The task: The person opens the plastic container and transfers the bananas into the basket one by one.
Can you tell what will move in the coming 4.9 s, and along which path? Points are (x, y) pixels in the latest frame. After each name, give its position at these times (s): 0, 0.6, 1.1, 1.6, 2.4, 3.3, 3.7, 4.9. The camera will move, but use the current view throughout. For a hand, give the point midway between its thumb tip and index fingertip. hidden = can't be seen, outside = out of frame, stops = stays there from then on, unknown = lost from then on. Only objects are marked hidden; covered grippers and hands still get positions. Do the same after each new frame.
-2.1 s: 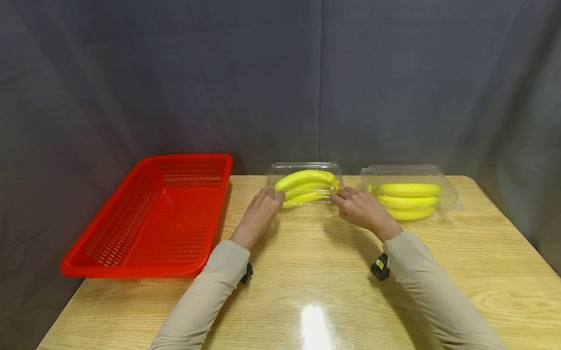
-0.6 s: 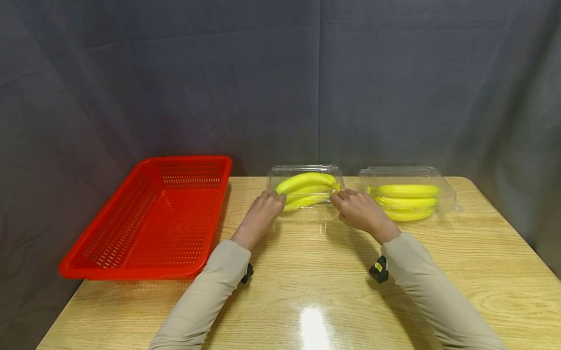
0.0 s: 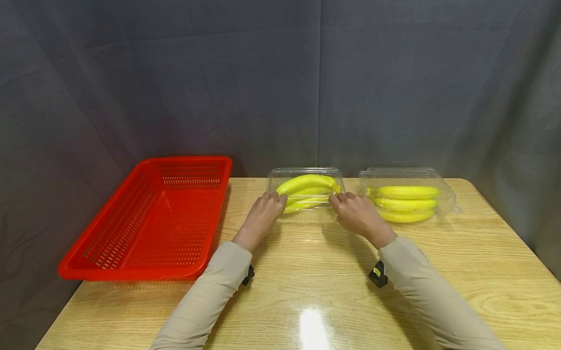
left hand: (278, 199) (278, 199) (277, 200) (275, 199) (276, 199) (277, 199) (277, 193) (275, 186)
right hand: (337, 204) (335, 203) (335, 202) (335, 201) (336, 200) (339, 201) (340, 196) (342, 187)

